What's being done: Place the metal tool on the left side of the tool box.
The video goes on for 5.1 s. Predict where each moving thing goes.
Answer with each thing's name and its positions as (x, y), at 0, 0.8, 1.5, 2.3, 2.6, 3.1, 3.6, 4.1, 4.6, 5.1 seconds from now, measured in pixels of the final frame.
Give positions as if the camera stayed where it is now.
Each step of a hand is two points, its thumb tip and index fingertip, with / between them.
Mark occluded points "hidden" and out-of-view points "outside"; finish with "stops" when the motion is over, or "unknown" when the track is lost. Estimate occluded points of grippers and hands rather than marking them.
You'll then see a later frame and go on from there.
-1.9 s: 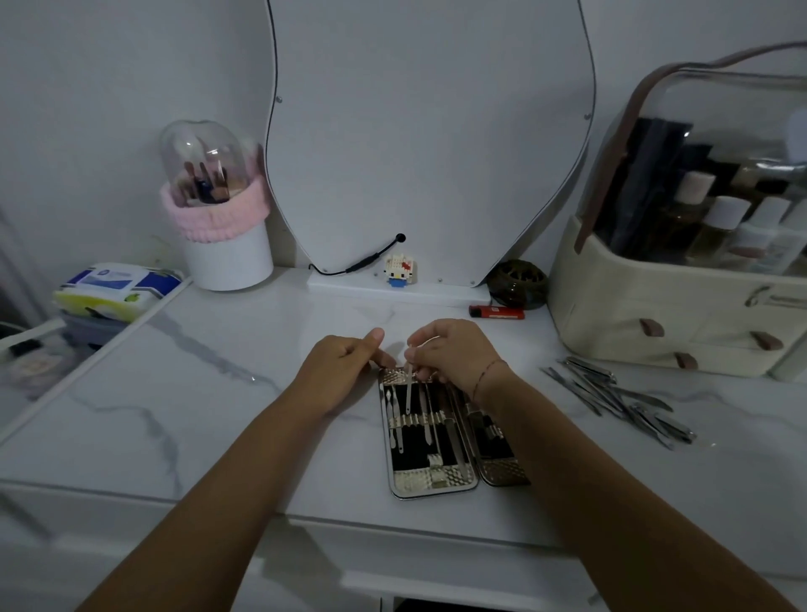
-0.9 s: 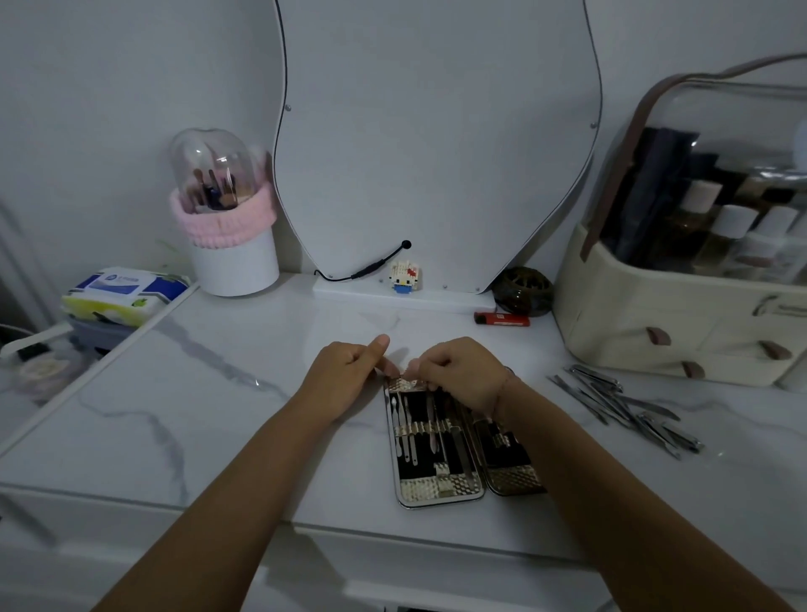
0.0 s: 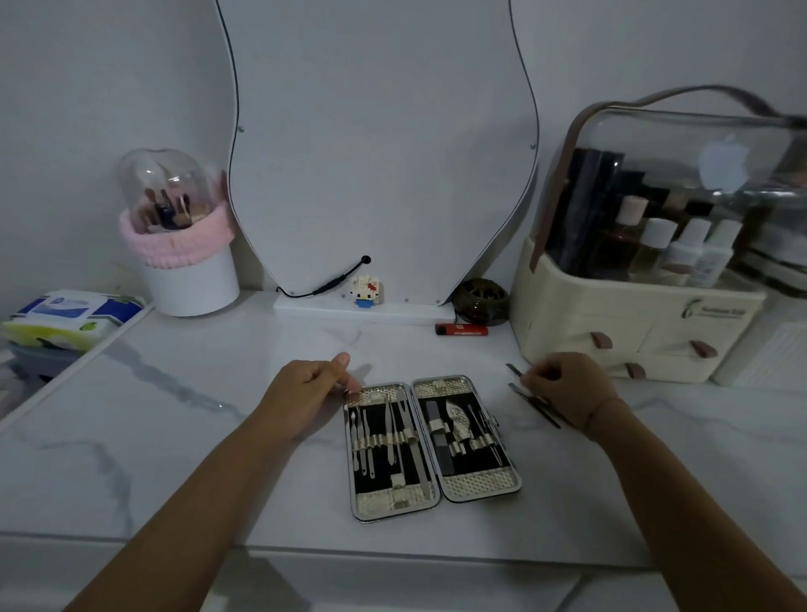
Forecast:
slim metal manicure tool: (527, 377) (379, 410) (371, 437) (376, 444) stops
slim metal manicure tool: hidden hidden hidden (537, 398) (536, 387) (419, 384) (381, 403) (382, 437) stops
right hand: (524, 376)/(528, 383) (379, 373)/(374, 364) (367, 372)/(364, 380) (523, 378)/(525, 378) (528, 388)/(538, 398) (415, 375)/(410, 358) (376, 369)/(376, 357) (372, 365)/(372, 392) (454, 362)/(450, 360) (514, 385)/(517, 391)

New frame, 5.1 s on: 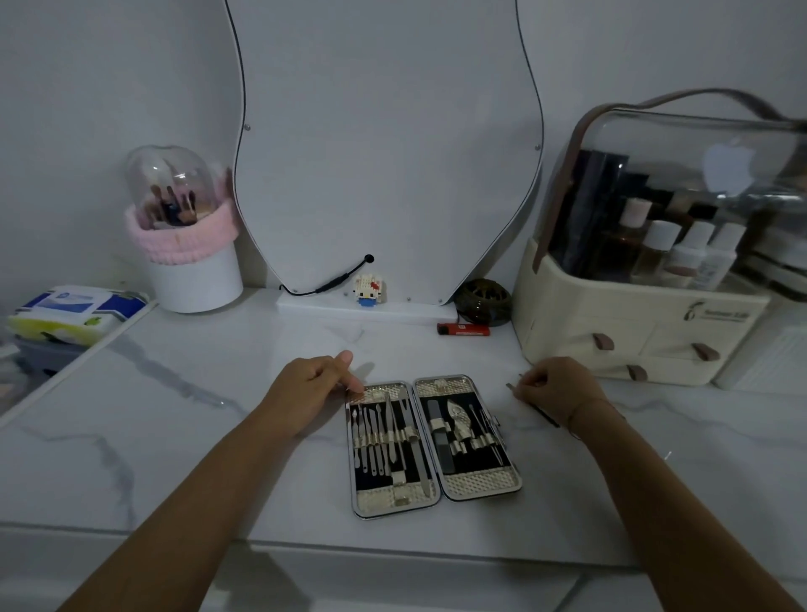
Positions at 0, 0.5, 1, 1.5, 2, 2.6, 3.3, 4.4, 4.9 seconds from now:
slim metal manicure tool: (532, 405) (524, 396) (518, 398) (414, 390) (399, 412) (405, 438) stops
thin metal pick: hidden hidden hidden hidden hidden hidden (547, 405) (542, 401) (480, 410)
right hand: (515, 385)/(518, 391) (512, 384)/(513, 387) (513, 387)/(513, 400) (412, 371)/(408, 362) (394, 384)/(389, 375) (394, 380)/(392, 396) (535, 399)/(540, 400) (528, 388)/(537, 401) (472, 382)/(471, 377)

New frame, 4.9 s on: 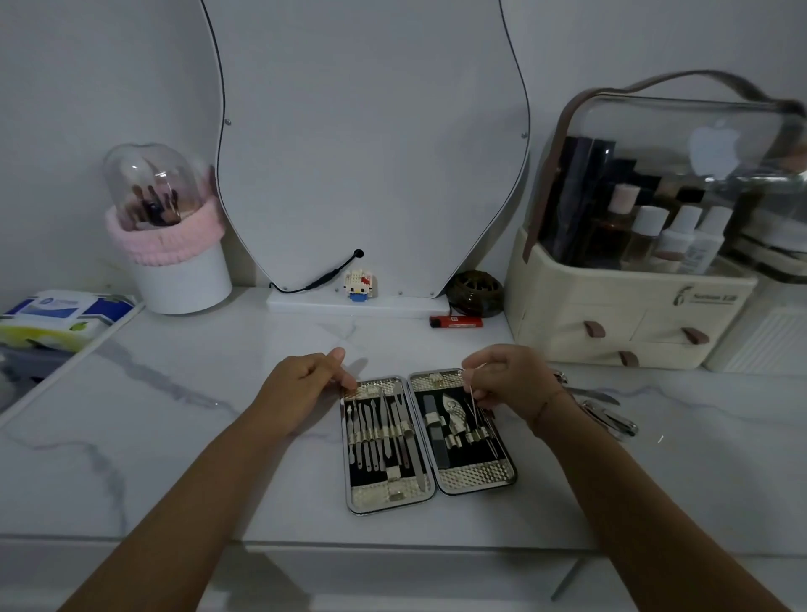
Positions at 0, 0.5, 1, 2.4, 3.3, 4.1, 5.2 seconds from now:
thin metal pick: (474, 401) (470, 411) (478, 429) stops
long thin metal pick: hidden hidden hidden (508, 381) (498, 376) (444, 416) (453, 445)
right hand: (465, 374)/(464, 369) (458, 377)/(457, 377) (473, 382)/(460, 398) (504, 379)/(513, 392) (490, 365)/(496, 376) (434, 370)/(433, 371) (534, 383)/(535, 384)

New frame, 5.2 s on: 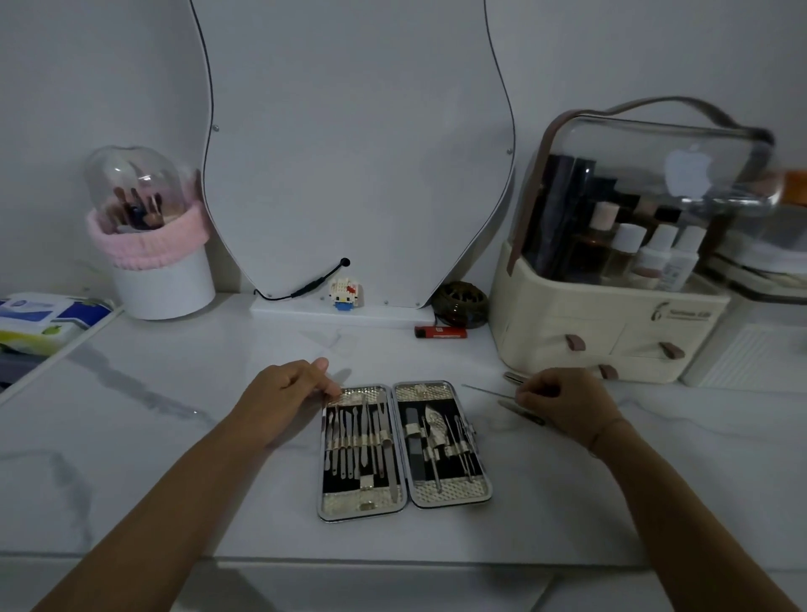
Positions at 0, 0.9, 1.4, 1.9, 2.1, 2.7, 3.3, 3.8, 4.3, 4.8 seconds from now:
flat metal tweezers: (522, 411) (490, 399) (373, 395) (383, 396) (375, 394) (381, 398) (382, 394) (383, 395) (377, 399) (367, 403)
left hand: (325, 359)/(340, 389) (326, 359)/(340, 389) (337, 361)/(348, 388) (348, 377)/(361, 382) (350, 372)/(363, 389) (322, 358)/(335, 385) (325, 353)/(336, 383) (328, 362)/(338, 384) (329, 365)/(338, 390) (323, 358)/(338, 388)
right hand: (516, 396)/(517, 396) (479, 399)/(482, 395) (377, 388)/(370, 386) (399, 399)/(397, 388) (393, 395)/(391, 387) (393, 390)/(386, 385) (401, 387)/(390, 384) (401, 389)/(390, 384) (393, 391)/(383, 386) (383, 392)/(379, 388)

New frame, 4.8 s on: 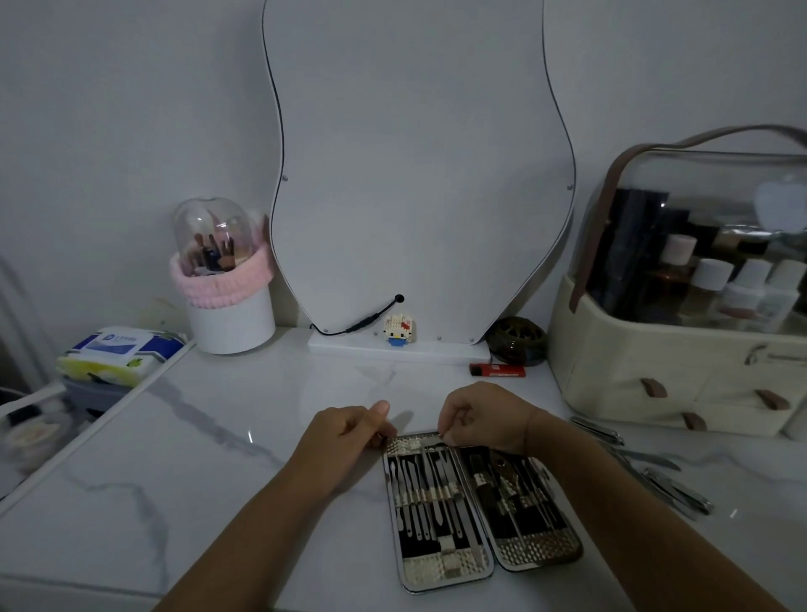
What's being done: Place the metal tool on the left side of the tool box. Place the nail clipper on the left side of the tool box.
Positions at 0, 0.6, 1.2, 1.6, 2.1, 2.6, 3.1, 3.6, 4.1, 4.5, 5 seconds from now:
flat metal tweezers: (426, 447) (409, 450) (419, 443) stops
thin metal needle tool: (578, 450) (578, 450) (567, 445) (562, 443) (553, 443) (533, 463) (529, 480) (534, 493) stops
right hand: (443, 435)/(438, 431) (426, 440)/(423, 438) (518, 417)/(518, 415) (552, 435)/(552, 426) (543, 428)/(552, 442) (517, 433)/(514, 423) (514, 444)/(509, 441) (520, 454)/(514, 454) (675, 475)/(676, 469) (642, 483)/(654, 483) (640, 478)/(653, 478)

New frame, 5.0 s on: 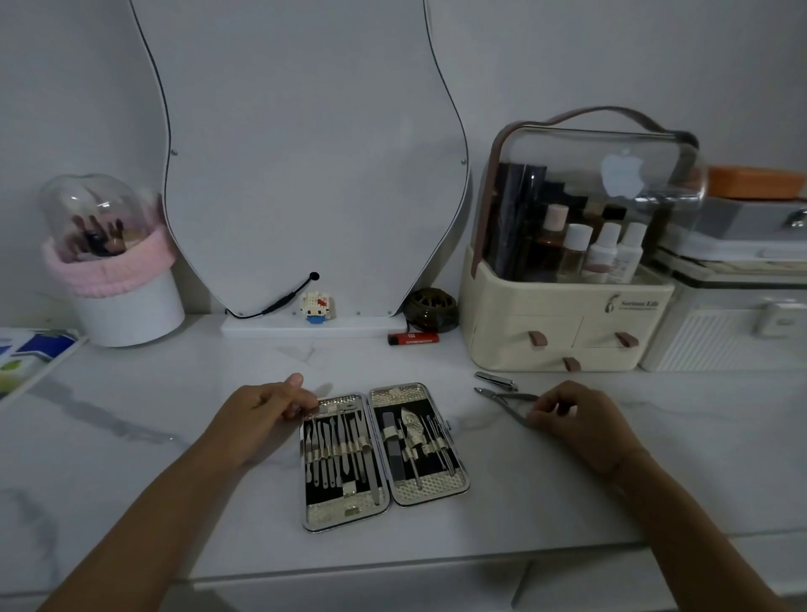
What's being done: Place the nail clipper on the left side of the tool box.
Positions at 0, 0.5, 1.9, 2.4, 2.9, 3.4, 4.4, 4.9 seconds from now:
silver nail clipper: (551, 419) (541, 403) (353, 432) (355, 445) (374, 470) (351, 489) (323, 494) (330, 495)
left hand: (298, 373)/(317, 399) (302, 370)/(311, 394) (342, 436)/(347, 443) (346, 441)/(345, 452) (343, 492)/(340, 442) (333, 537)/(336, 448) (344, 536)/(342, 450) (336, 535)/(338, 449)
right hand: (525, 415)/(536, 413) (527, 378)/(530, 371) (366, 439)/(367, 418) (373, 424)/(365, 424) (408, 437)/(414, 455) (382, 451)/(387, 463) (317, 499)/(326, 482) (337, 486)/(338, 474)

